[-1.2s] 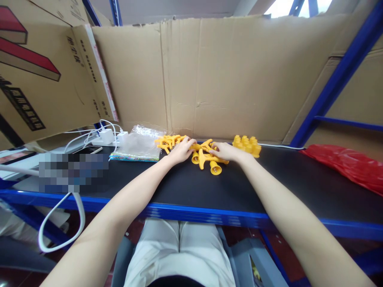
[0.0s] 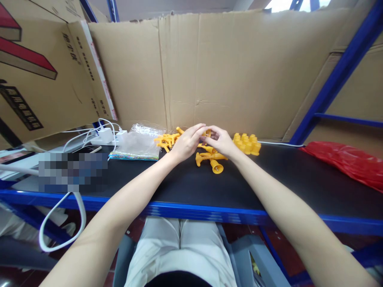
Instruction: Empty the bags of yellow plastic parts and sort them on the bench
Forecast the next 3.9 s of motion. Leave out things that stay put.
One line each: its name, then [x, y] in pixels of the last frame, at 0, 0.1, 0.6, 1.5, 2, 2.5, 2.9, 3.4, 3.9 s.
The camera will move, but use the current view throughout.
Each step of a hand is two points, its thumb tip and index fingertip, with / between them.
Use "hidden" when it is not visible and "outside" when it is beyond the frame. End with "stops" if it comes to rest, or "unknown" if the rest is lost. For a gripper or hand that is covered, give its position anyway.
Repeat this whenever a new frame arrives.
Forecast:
yellow corkscrew T-handle: [180, 131] [180, 129] [181, 122] [186, 133] [184, 129] [173, 126] [171, 128] [175, 137] [175, 136]
yellow bell-shaped corkscrew sleeve: [206, 132] [206, 131] [201, 133] [204, 138] [202, 139] [210, 137] [210, 139] [230, 133] [254, 145]
left hand: [200, 138]/[209, 129] [196, 137]/[201, 131] [183, 130]/[188, 124] [189, 140]/[190, 133] [186, 135]/[190, 132] [174, 134]/[177, 129] [178, 139]/[177, 129] [174, 142]/[178, 138] [178, 142]/[178, 137]
right hand: [200, 135]/[200, 133] [203, 133]/[202, 131] [202, 140]/[203, 134] [208, 141]/[206, 139] [202, 141]/[203, 140] [211, 140]/[208, 135] [209, 142]/[207, 138] [230, 135]/[230, 132] [253, 148]/[253, 144]

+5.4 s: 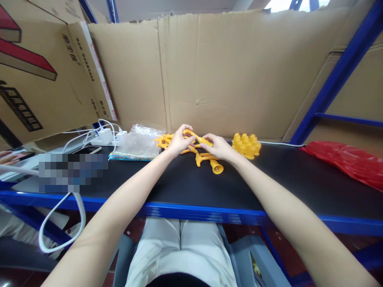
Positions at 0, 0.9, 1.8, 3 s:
yellow corkscrew T-handle: [189, 133] [189, 138] [189, 141] [186, 133]
left hand: [195, 136]/[194, 128] [189, 143]/[191, 137] [190, 145]/[190, 139] [186, 139]/[189, 136]

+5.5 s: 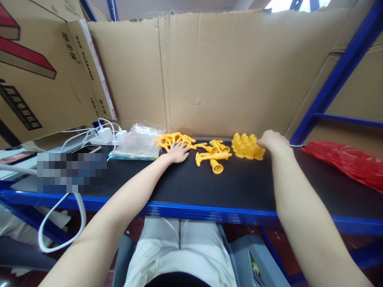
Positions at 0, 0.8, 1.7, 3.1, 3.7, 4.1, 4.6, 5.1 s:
yellow corkscrew T-handle: [202, 145] [202, 145] [188, 137] [191, 135] [192, 141] [192, 140] [191, 140] [187, 136]
yellow bell-shaped corkscrew sleeve: [212, 150] [213, 145] [204, 141] [205, 142] [205, 142] [207, 141] [204, 142] [202, 142]
left hand: [189, 153]/[190, 149] [189, 152]/[191, 147] [189, 143]/[189, 137] [193, 143]/[195, 136] [192, 144]/[192, 141] [194, 144]/[194, 136] [191, 143]/[192, 143] [190, 142]/[190, 141]
right hand: [258, 141]/[263, 139] [210, 148]/[217, 149] [204, 144]/[204, 141] [204, 146]/[204, 144] [205, 145]/[205, 142] [209, 143]/[207, 140] [206, 144]/[205, 142] [204, 144]/[202, 141]

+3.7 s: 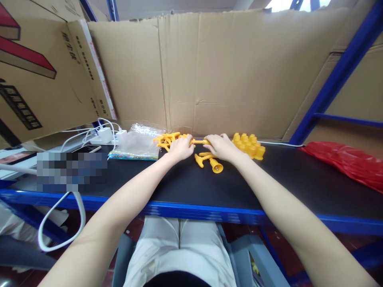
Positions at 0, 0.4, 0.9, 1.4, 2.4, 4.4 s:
yellow corkscrew T-handle: [191, 141] [191, 140] [191, 140] [186, 136] [175, 129] [176, 136]
yellow bell-shaped corkscrew sleeve: [205, 142] [206, 141] [204, 142] [202, 142] [213, 139] [274, 149]
left hand: [192, 144]/[192, 141] [193, 144]/[193, 136] [191, 143]/[192, 142] [189, 142]/[189, 141] [178, 140]/[180, 130] [202, 158]/[199, 159]
right hand: [205, 145]/[205, 142] [209, 142]/[207, 140] [206, 144]/[204, 141] [203, 144]/[201, 141] [213, 141]/[212, 138] [272, 143]/[280, 139]

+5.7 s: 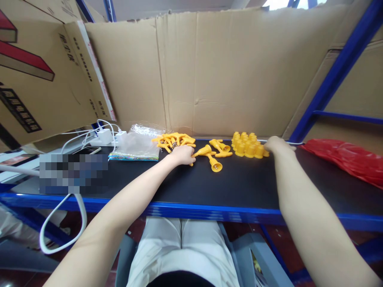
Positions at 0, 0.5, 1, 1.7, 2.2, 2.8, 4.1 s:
yellow corkscrew T-handle: [193, 157] [193, 154] [190, 139] [191, 140] [192, 141] [188, 136] [173, 134]
yellow bell-shaped corkscrew sleeve: [205, 150] [205, 146] [211, 142] [208, 141] [210, 141] [210, 139] [219, 135]
left hand: [193, 159]/[191, 159] [193, 155]/[190, 155] [194, 143]/[193, 141] [194, 144]/[193, 144] [195, 144]/[193, 144] [191, 141]/[189, 139] [175, 145]/[180, 135]
right hand: [263, 147]/[267, 145] [263, 145]/[265, 143] [218, 133]/[216, 129] [207, 145]/[206, 141] [211, 145]/[209, 141] [213, 141]/[211, 138] [219, 138]/[219, 135]

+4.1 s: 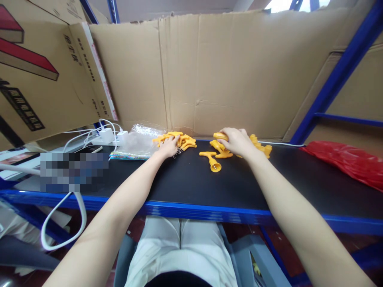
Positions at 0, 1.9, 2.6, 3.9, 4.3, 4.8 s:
yellow corkscrew with bell-shaped sleeve: [213, 163] [206, 163] [204, 148] stops
left hand: [175, 145]/[180, 136] [199, 159]/[202, 157] [200, 149]/[198, 146] [195, 153]/[195, 148] [194, 152]/[194, 147] [196, 152]/[194, 153]

